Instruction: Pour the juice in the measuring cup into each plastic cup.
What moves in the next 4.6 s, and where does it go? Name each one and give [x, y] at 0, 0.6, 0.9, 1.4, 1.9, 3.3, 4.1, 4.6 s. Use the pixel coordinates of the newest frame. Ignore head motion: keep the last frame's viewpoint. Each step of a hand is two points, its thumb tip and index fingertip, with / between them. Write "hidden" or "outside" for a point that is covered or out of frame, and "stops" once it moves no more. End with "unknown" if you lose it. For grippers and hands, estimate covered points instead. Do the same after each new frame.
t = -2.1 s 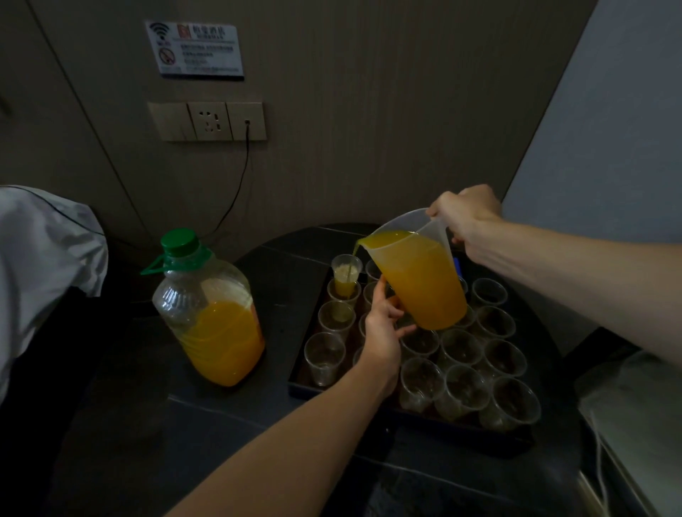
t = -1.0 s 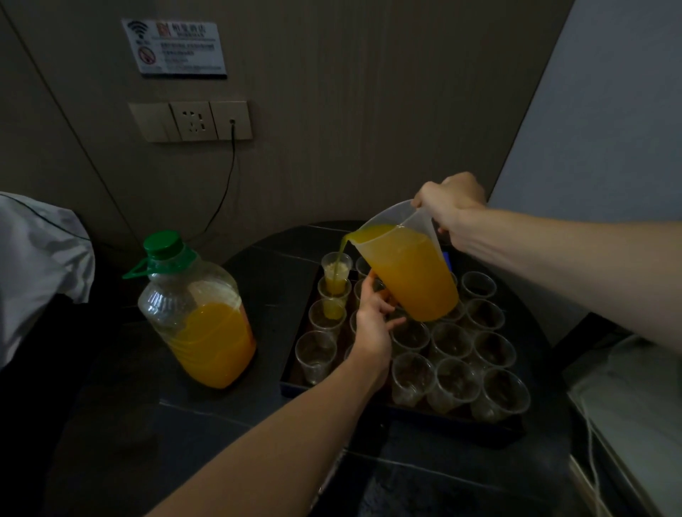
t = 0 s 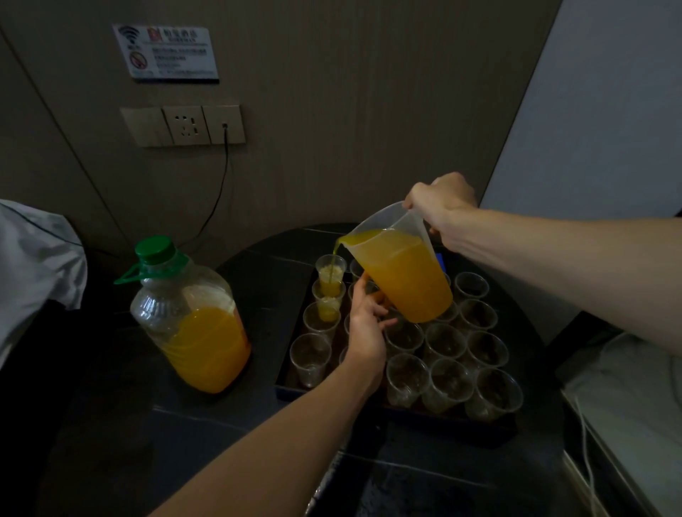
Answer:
clear plastic measuring cup: [401, 261] [399, 262] [397, 262] [396, 264] [399, 262] [399, 262] [393, 271] [391, 287]
left hand: [378, 307]/[368, 272] [377, 311]/[365, 274] [382, 306]/[367, 270] [374, 310]/[366, 273] [375, 309]/[367, 272] [374, 311]/[365, 273] [368, 323]/[357, 278] [367, 341]/[355, 296]
right hand: [414, 194]/[418, 193] [412, 197]/[418, 194] [410, 196]/[415, 196] [410, 196]/[414, 195] [412, 196]/[414, 197] [407, 193]/[413, 193] [409, 204]/[412, 207] [404, 216]/[412, 216]

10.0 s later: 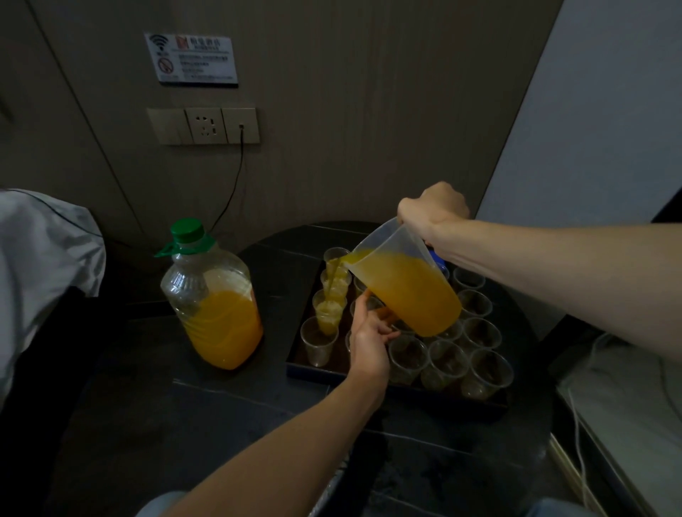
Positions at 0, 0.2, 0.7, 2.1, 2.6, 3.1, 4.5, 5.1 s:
clear plastic measuring cup: [404, 277] [405, 278] [405, 280] [404, 302] [406, 308] stops
left hand: [381, 330]/[372, 287] [381, 332]/[371, 288] [381, 332]/[372, 290] [388, 360]/[378, 315] [392, 366]/[384, 322] [391, 368]/[382, 323] [392, 366]/[384, 324] [393, 369]/[385, 328]
right hand: [408, 203]/[413, 208] [409, 206]/[413, 211] [406, 207]/[413, 212] [408, 226]/[414, 229] [402, 232]/[409, 240] stops

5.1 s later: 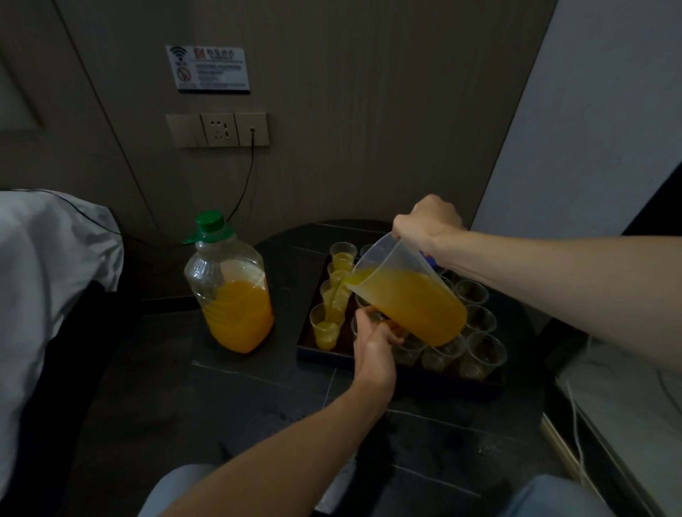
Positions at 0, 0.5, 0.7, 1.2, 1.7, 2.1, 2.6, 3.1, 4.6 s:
clear plastic measuring cup: [407, 289] [407, 289] [407, 290] [408, 291] [408, 291] [407, 293] [401, 276] [420, 234] [431, 243]
left hand: [394, 341]/[387, 307] [394, 342]/[387, 306] [396, 342]/[388, 306] [398, 343]/[389, 308] [397, 343]/[387, 309] [396, 345]/[388, 312] [395, 326]/[387, 286] [413, 268]/[394, 241] [417, 274]/[402, 255]
right hand: [398, 224]/[404, 229] [397, 223]/[404, 227] [396, 221]/[404, 224] [396, 223]/[404, 229] [397, 224]/[404, 229] [396, 226]/[402, 229] [407, 218]/[415, 222] [435, 185]/[437, 195] [431, 188]/[434, 198]

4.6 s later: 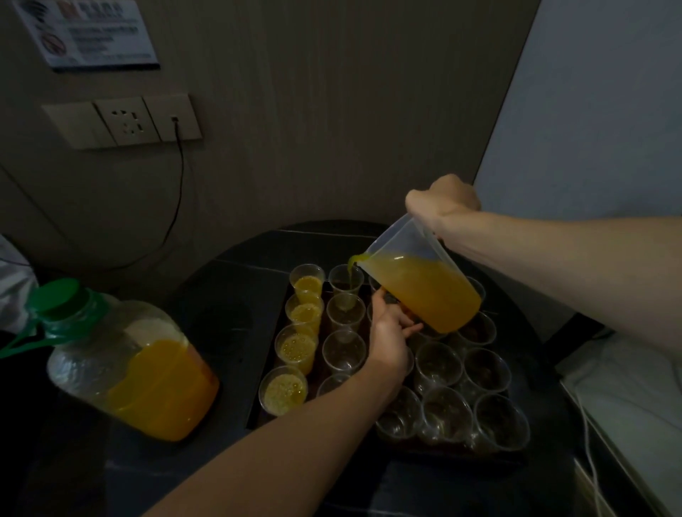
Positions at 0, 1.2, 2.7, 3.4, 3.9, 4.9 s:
clear plastic measuring cup: [419, 274] [421, 277] [422, 275] [419, 274] [421, 276] [430, 296]
left hand: [403, 320]/[382, 286] [396, 324]/[384, 290] [403, 314]/[392, 286] [397, 315]/[386, 288] [398, 320]/[387, 289] [404, 351]/[403, 311]
right hand: [415, 196]/[421, 210] [412, 198]/[419, 211] [413, 195]/[420, 208] [407, 193]/[416, 206] [409, 195]/[418, 207] [432, 208]/[437, 224]

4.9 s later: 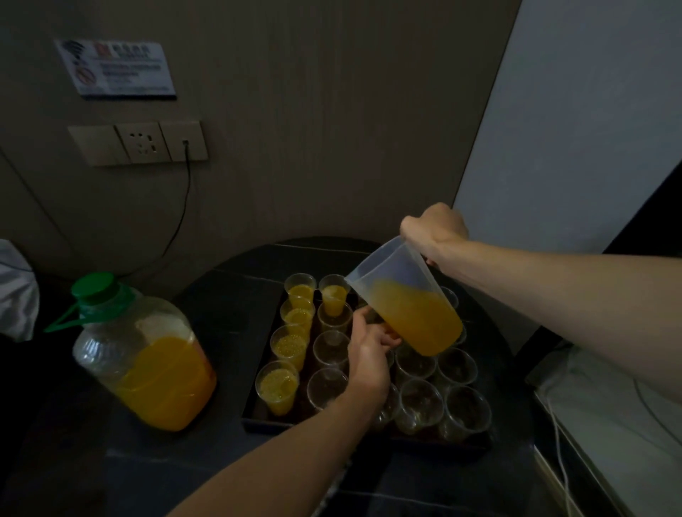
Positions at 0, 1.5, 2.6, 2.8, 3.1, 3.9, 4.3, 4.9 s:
clear plastic measuring cup: [406, 296] [409, 308] [409, 308] [411, 308] [411, 307] [414, 307] [415, 307] [413, 313]
left hand: [384, 343]/[384, 308] [391, 350]/[383, 323] [390, 351]/[384, 321] [390, 350]/[386, 320] [384, 352]/[385, 321] [397, 354]/[388, 320] [397, 350]/[389, 320] [390, 363]/[389, 323]
right hand: [408, 223]/[412, 237] [394, 233]/[401, 244] [393, 228]/[400, 240] [393, 229]/[401, 239] [393, 227]/[402, 239] [393, 227]/[402, 239] [396, 225]/[405, 239] [404, 229]/[411, 243]

